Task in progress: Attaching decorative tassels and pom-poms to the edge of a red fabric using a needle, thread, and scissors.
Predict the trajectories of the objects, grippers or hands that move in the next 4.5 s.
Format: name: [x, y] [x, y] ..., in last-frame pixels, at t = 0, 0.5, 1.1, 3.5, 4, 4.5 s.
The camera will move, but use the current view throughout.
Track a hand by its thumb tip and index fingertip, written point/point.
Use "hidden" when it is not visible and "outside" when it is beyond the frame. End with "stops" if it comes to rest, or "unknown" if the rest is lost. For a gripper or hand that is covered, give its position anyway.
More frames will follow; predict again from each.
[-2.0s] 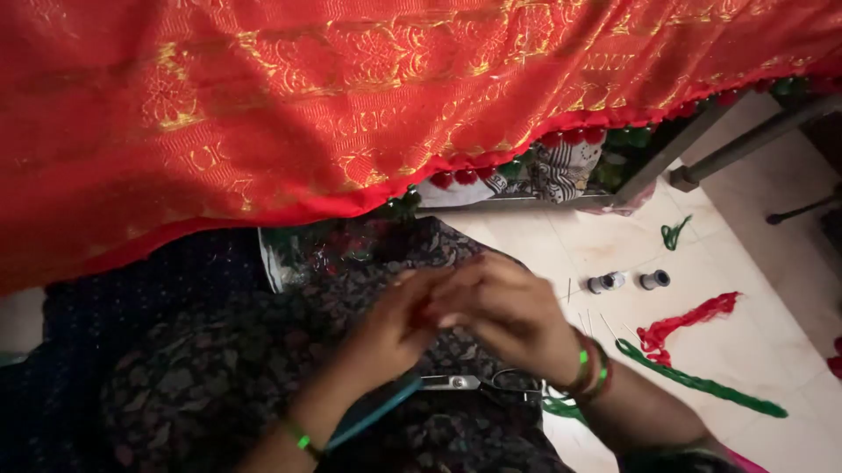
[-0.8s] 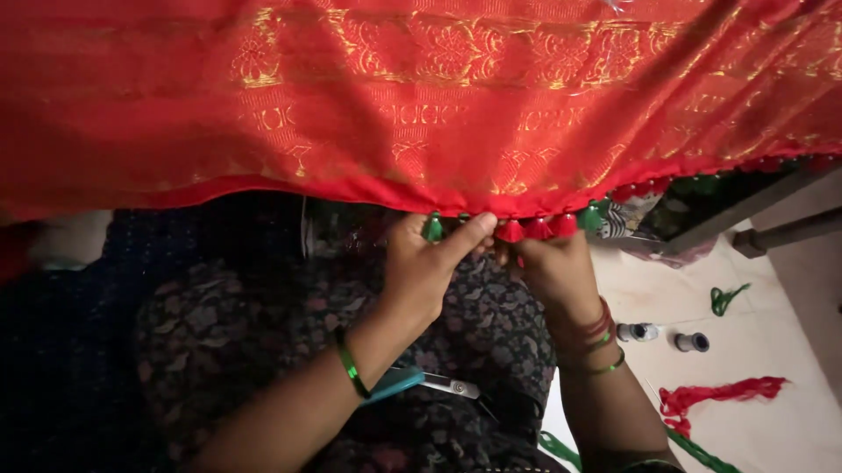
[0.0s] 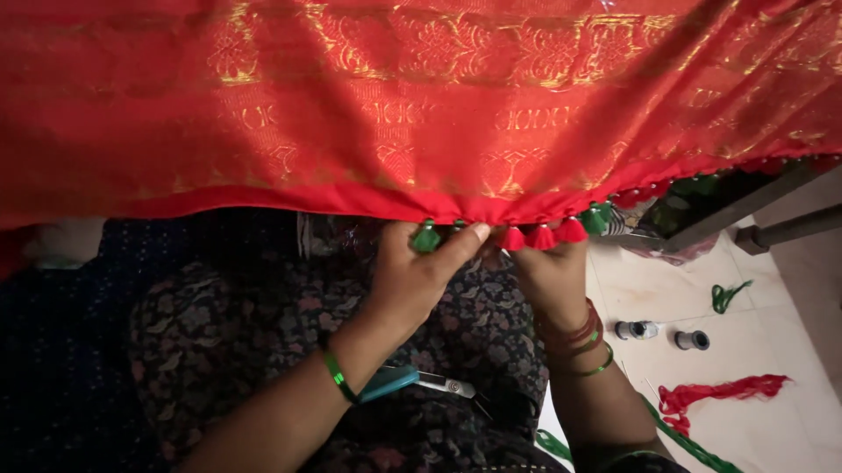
red fabric with gold pattern: [434, 92] [465, 83] [483, 83] [421, 115] [469, 127] [443, 105]
red thread bundle with needle: [497, 259] [506, 239] [521, 221] [561, 152] [650, 370] [463, 303]
left hand: [479, 232]/[482, 232] [490, 213]/[488, 207] [493, 204]/[503, 205] [463, 195]/[475, 184] [473, 238]/[478, 223] [472, 219]/[487, 222]
right hand: [506, 238]/[507, 225] [517, 206]/[511, 203] [520, 209]/[533, 204] unknown

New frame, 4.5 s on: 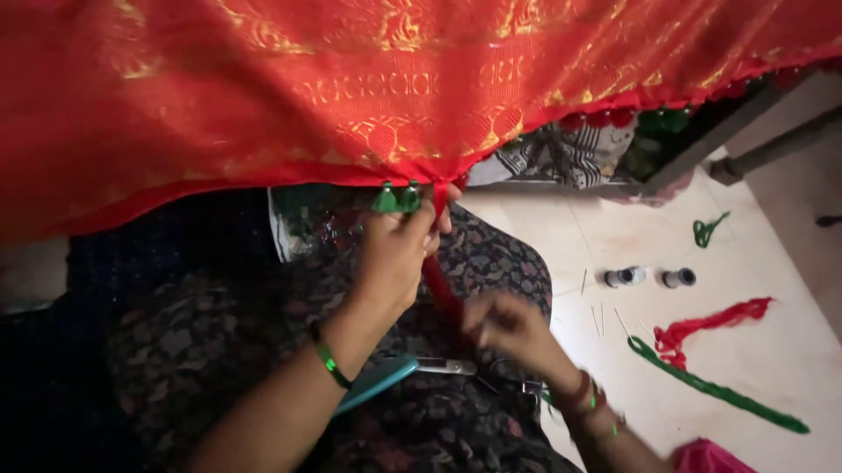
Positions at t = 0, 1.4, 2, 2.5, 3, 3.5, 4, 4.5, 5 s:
red fabric with gold pattern: [382, 79] [402, 58] [403, 75] [423, 62] [414, 64] [411, 75] [404, 74] [413, 59] [401, 70]
red thread bundle with needle: [438, 282] [446, 218] [450, 214] [439, 217] [440, 189] [426, 226] [442, 208] [450, 211] [446, 232]
light blue comb: [370, 385] [370, 385] [462, 287] [577, 164] [549, 199] [553, 174] [457, 346] [421, 343] [421, 343]
left hand: [435, 196]/[450, 197] [457, 172]/[449, 148] [460, 153]/[459, 138] [462, 148]/[463, 154] [454, 152]/[462, 160] [454, 157]/[460, 161] [452, 171]/[452, 165] [446, 223]/[449, 213] [439, 199]/[441, 194]
right hand: [476, 332]/[471, 316] [455, 234]/[466, 216] [335, 398]/[305, 394] [512, 194]/[486, 172] [517, 202]/[486, 191] [509, 199]/[480, 191] [468, 356]/[448, 340] [450, 170]/[440, 174] [462, 206]/[439, 228]

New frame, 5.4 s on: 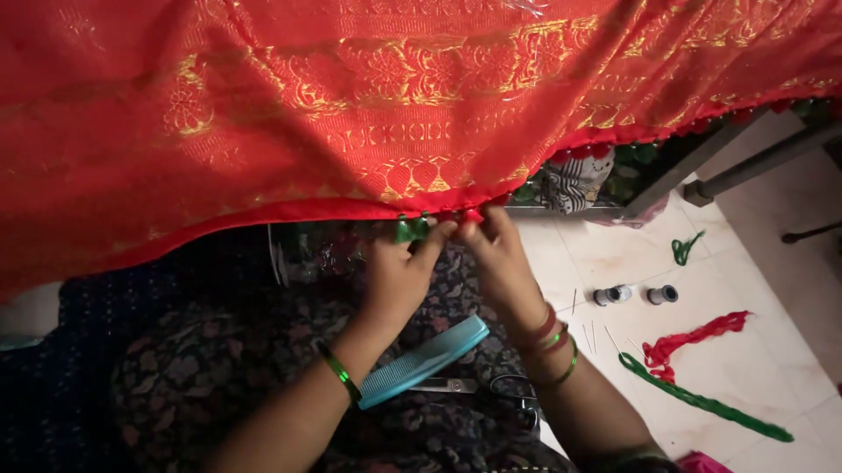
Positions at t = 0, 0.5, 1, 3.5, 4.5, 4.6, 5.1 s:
red fabric with gold pattern: [395, 105] [383, 107] [408, 107] [394, 102] [390, 101] [395, 102] [377, 114]
left hand: [449, 225]/[444, 218] [441, 214]/[438, 206] [443, 258]/[430, 246] [456, 215]/[460, 209] [447, 221]/[455, 213] [448, 223]/[456, 214] [447, 227]/[456, 221]
right hand: [462, 216]/[452, 205] [442, 233]/[438, 230] [463, 212]/[449, 221] unknown

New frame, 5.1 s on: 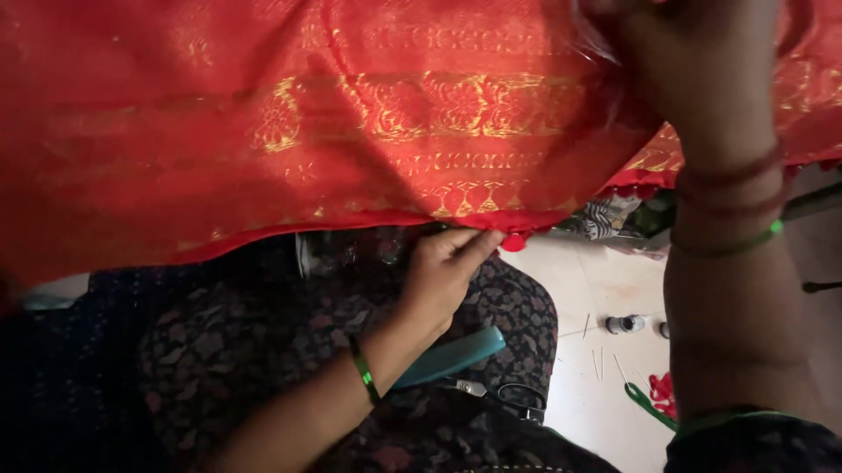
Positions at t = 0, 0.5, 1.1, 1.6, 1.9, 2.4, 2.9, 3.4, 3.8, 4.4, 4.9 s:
red fabric with gold pattern: [441, 118] [443, 125] [419, 120] [420, 125] [426, 128] [426, 126] [437, 127] [408, 113] [431, 115] [447, 112] [437, 113]
red thread bundle with needle: hidden hidden [492, 247] [490, 250] [489, 251] [483, 250] [511, 259] [496, 254] [484, 250] [467, 244] hidden
thin silver thread: [599, 46] [513, 286] [513, 287] [513, 287] [513, 287] [495, 288] [522, 264] [474, 240] [435, 222] [481, 247] hidden
left hand: [495, 237]/[503, 232] [491, 246]/[502, 249] [478, 230]/[491, 236] [473, 244]/[487, 243] [475, 230]/[493, 237] [472, 225]/[490, 234] [493, 263]/[497, 270] [463, 252]/[469, 256] [460, 252]/[459, 235] [461, 249]/[461, 244] [460, 240]/[460, 239]
right hand: [618, 13]/outside [518, 303]/[515, 292] [672, 292]/[659, 292] [495, 326]/[468, 270] [548, 320]/[552, 300] [585, 353]/[583, 329] [540, 283]/[535, 266] [457, 249]/[424, 238] [462, 218]/[452, 211] [514, 277]/[484, 263] [477, 225]/[470, 207]

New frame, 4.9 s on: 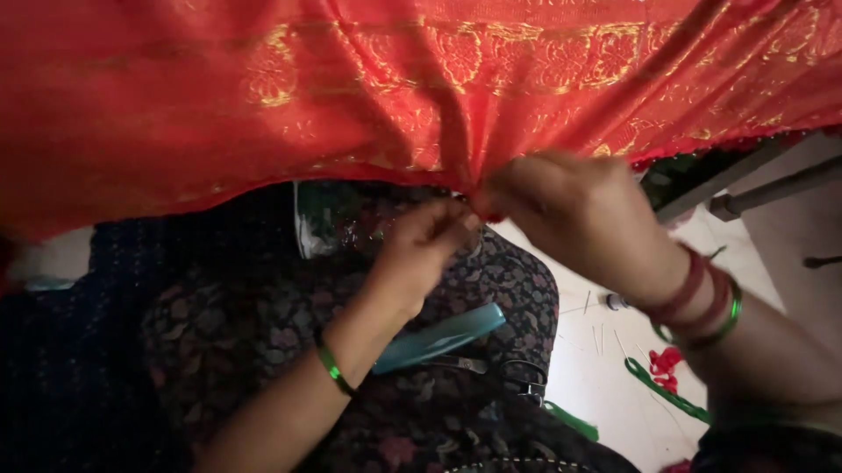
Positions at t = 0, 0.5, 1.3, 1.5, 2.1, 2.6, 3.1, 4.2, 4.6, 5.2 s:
red fabric with gold pattern: [447, 89] [456, 95] [447, 93] [447, 90] [429, 98] [427, 101] [432, 99] [437, 96] [455, 93] [431, 91]
red thread bundle with needle: hidden hidden [491, 227] [484, 235] [468, 239] hidden hidden [492, 238] [485, 243] hidden
thin silver thread: hidden hidden [495, 219] [493, 218] [472, 216] [490, 232] hidden [494, 231] [500, 230] [501, 228]
left hand: [470, 223]/[470, 221] [477, 234]/[472, 227] [488, 227]/[483, 219] [488, 243]/[471, 238] [463, 221]/[451, 217] [489, 241]/[480, 234] [479, 238]/[473, 232] [493, 269]/[488, 254] [479, 228]/[484, 213] [478, 212]/[471, 215]
right hand: [491, 206]/[483, 187] [523, 232]/[483, 220] [510, 222]/[506, 223] [508, 218]/[503, 221] [500, 224]/[500, 221] [495, 227]/[507, 216] [506, 241]/[493, 216] [502, 249]/[500, 244] [518, 243]/[523, 232] [517, 226]/[508, 211]

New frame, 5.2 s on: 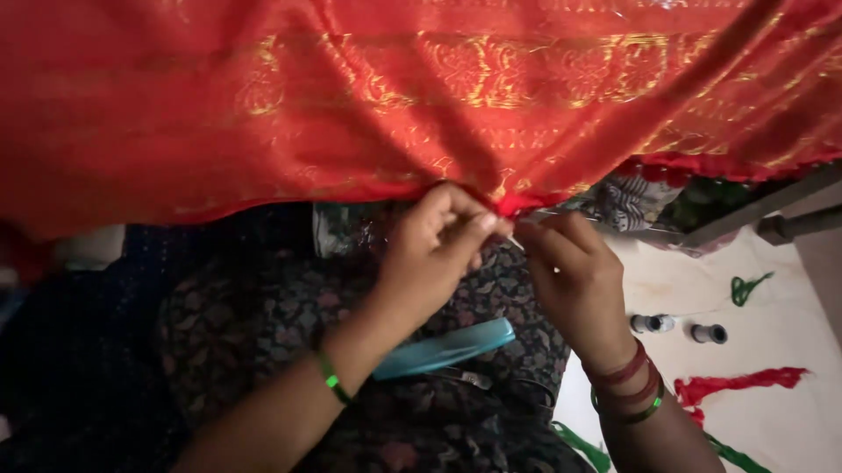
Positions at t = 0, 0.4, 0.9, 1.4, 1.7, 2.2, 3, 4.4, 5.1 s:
red fabric with gold pattern: [447, 99] [453, 105] [459, 101] [458, 102] [453, 106] [451, 106] [433, 147] [419, 141] [424, 127]
red thread bundle with needle: hidden hidden hidden [506, 257] [506, 257] [506, 257] [506, 257] [427, 270] [483, 226]
black-handled scissors: [479, 380] [479, 380] [479, 380] [479, 380] [479, 380] [479, 380] [489, 383] [612, 294] [651, 269]
thin silver thread: [513, 242] [501, 234] [497, 226] [510, 252] [514, 254] [497, 246] [466, 229] hidden hidden
left hand: [490, 225]/[483, 227] [503, 245]/[499, 235] [489, 243]/[481, 236] [499, 251]/[494, 248] [498, 255]/[493, 248] [482, 235]/[473, 235] [459, 241]/[452, 240] [466, 201]/[464, 173] [497, 204]/[489, 184]
right hand: [531, 241]/[522, 225] [527, 229]/[519, 213] [511, 243]/[502, 220] [529, 261]/[525, 244] [564, 257]/[576, 242] [539, 259]/[548, 259] [527, 416]/[507, 388] [652, 363]/[644, 341] [673, 352]/[697, 302]

